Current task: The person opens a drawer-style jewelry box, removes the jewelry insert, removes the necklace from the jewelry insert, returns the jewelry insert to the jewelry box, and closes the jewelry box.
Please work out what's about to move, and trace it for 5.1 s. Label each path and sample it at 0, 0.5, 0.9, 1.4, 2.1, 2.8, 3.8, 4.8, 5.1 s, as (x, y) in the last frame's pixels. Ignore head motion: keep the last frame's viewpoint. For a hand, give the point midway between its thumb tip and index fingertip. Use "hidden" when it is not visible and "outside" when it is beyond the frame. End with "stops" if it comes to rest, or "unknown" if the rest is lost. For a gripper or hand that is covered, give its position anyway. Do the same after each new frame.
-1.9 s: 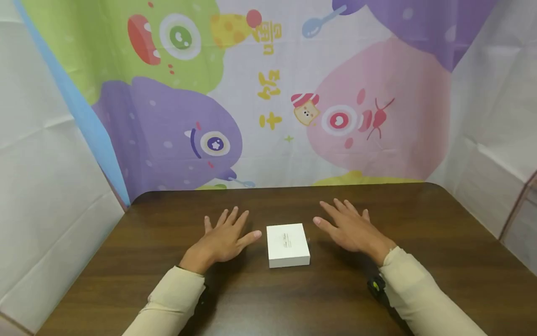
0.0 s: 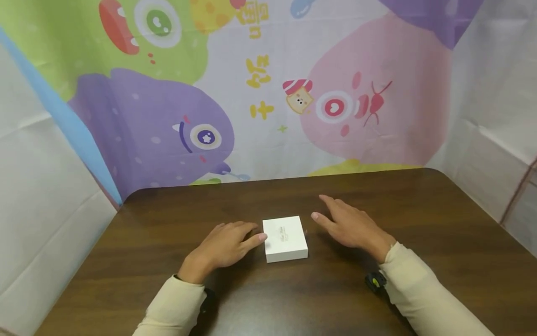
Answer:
left hand: (260, 228) (265, 234) (266, 232) (267, 234) stops
right hand: (311, 203) (308, 213) (306, 218) (304, 220) (300, 224) (297, 228) (301, 234) stops

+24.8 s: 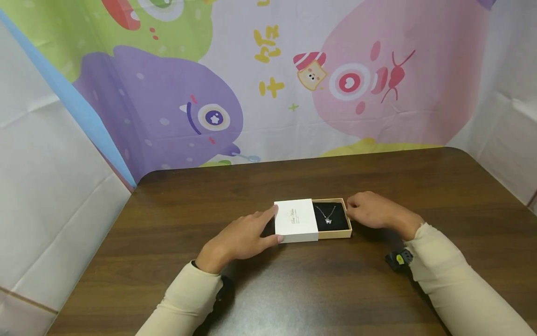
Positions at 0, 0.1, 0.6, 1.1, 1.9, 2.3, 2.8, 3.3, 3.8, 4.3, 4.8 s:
right hand: (344, 212) (344, 212) (345, 212) (345, 211) (347, 210) (347, 210) (347, 209) (347, 208) (347, 201) (343, 202) (339, 209)

